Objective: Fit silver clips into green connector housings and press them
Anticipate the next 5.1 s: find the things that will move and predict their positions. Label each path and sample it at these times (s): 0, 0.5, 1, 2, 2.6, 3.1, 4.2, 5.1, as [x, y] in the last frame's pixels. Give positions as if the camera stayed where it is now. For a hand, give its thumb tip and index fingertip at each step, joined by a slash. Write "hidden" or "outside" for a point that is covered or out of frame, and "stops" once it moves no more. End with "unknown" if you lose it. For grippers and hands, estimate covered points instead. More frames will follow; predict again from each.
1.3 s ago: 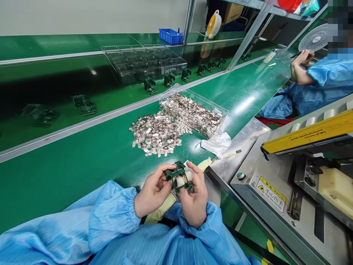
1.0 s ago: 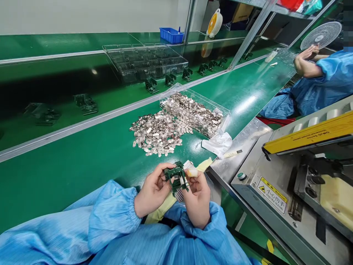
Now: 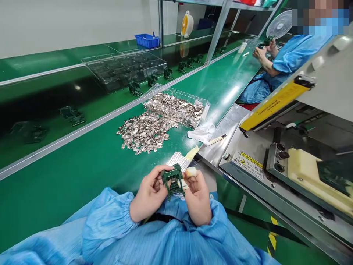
green connector housing: [173, 180] [180, 158] [179, 158] [176, 157] [176, 158] [179, 160] outside outside
green connector housing: [336, 177] [336, 177] [336, 177] [336, 177] [336, 177] [336, 177] outside [238, 170]
left hand: [173, 182]/[171, 170] [185, 161]/[176, 151] [182, 163]/[177, 151] [179, 161]/[174, 151] [176, 162]/[173, 151] [176, 164]/[175, 153] outside [236, 183]/[245, 167]
right hand: [182, 180]/[186, 177] [184, 173]/[183, 180] [184, 176]/[186, 183] [199, 176]/[197, 173] [184, 163]/[181, 162] [179, 161]/[182, 151] outside unknown

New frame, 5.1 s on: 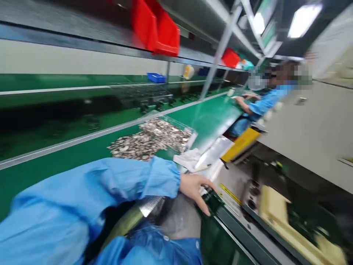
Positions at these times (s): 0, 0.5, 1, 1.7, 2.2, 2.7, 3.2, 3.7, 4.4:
green connector housing: [212, 200] [196, 180] [117, 113] [124, 113] stops
green connector housing: [73, 122] [73, 122] [73, 122] [73, 122] [73, 122] [72, 107] [132, 167] [141, 183] [139, 189]
left hand: [207, 214]/[217, 198] [185, 187]/[196, 174] [121, 115]/[111, 108] [92, 133]/[72, 121] [101, 127]/[83, 115] [102, 121]/[88, 115] [141, 185]/[138, 163] [142, 194]/[144, 175] [143, 192]/[144, 181]

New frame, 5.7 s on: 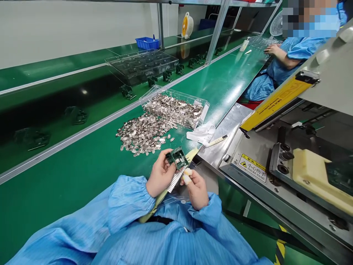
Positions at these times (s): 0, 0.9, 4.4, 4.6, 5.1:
green connector housing: [76, 116] [76, 116] hidden [82, 104] [88, 143]
left hand: [178, 163]/[173, 153] [179, 167]/[178, 156] [109, 100]/[93, 88] [92, 105]/[76, 99] [100, 143]/[87, 133]
right hand: [185, 175]/[184, 175] [183, 167]/[181, 168] unknown

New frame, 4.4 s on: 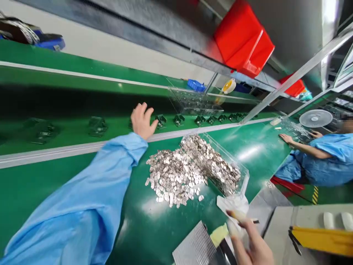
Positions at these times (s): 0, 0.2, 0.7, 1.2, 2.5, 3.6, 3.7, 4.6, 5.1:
green connector housing: hidden [133, 118] [122, 165] [124, 184] [182, 252] outside outside [207, 246] [202, 221]
ridged silver metal sheet: [194, 247] [194, 247] [194, 247] [194, 247] [194, 247] [194, 247] [194, 247] [194, 247] outside
left hand: [155, 123]/[149, 109] [138, 119]/[129, 109] [130, 167]/[124, 150] [121, 199]/[127, 167] [181, 256]/[181, 232] outside/[191, 262] outside/[190, 262] [207, 249]/[200, 224] [203, 228]/[194, 205]

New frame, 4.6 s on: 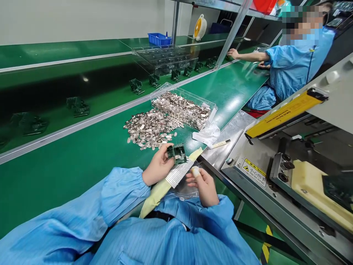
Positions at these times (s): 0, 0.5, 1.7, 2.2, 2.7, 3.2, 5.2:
green connector housing: [339, 195] [339, 195] [339, 195] [339, 195] [339, 195] [339, 195] [227, 180]
green connector housing: [176, 154] [163, 138] [188, 152] [182, 153] [183, 155] [186, 159] outside
left hand: [180, 158]/[176, 148] [168, 143]/[164, 136] [192, 156]/[188, 145] [183, 154]/[180, 146] [180, 156]/[181, 148] [179, 161]/[182, 151] [228, 191]/[239, 175]
right hand: [194, 169]/[192, 172] [190, 172]/[180, 171] [190, 182]/[187, 189] [202, 178]/[196, 179] [188, 161]/[186, 159] [182, 158]/[188, 152] unknown

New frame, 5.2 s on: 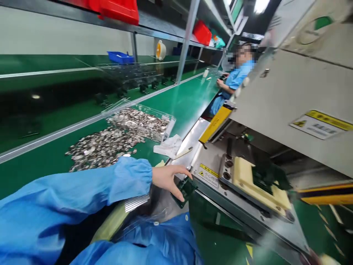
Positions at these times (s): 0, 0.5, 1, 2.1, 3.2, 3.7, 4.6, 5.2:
green connector housing: [186, 189] [176, 171] [80, 106] [90, 105] stops
green connector housing: outside outside outside outside [94, 177] [105, 179] [104, 186] [108, 186]
left hand: [182, 202]/[193, 182] [171, 188]/[182, 170] [84, 108]/[67, 99] [43, 125]/[22, 116] [118, 187]/[110, 170] [116, 188]/[112, 173] [120, 189]/[119, 177] [124, 184]/[121, 173]

